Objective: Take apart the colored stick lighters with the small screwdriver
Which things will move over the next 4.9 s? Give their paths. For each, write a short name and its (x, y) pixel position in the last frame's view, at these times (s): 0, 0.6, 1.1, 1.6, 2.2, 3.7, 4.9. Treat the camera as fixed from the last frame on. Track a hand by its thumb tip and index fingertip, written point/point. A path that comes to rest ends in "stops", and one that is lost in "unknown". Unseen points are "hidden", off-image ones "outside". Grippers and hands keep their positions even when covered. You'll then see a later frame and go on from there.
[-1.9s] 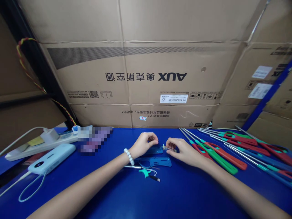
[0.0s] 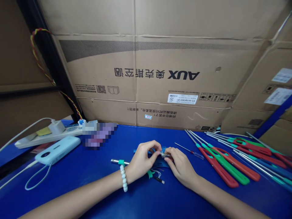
small lighter fuel tank with valve: (166, 156) (166, 157) (168, 156) (171, 151) (169, 152) (165, 163) (163, 163)
left hand: (160, 151)/(162, 153) (158, 153)/(160, 157) (164, 156)/(162, 151) (163, 168)/(164, 171) (161, 162)/(160, 166) (154, 161)/(155, 166) (154, 162)/(155, 167)
right hand: (166, 157)/(164, 156) (165, 159)/(164, 160) (167, 156)/(167, 156) (168, 152)/(168, 153) (167, 153)/(165, 154) (165, 164)/(163, 165) (163, 164)/(162, 166)

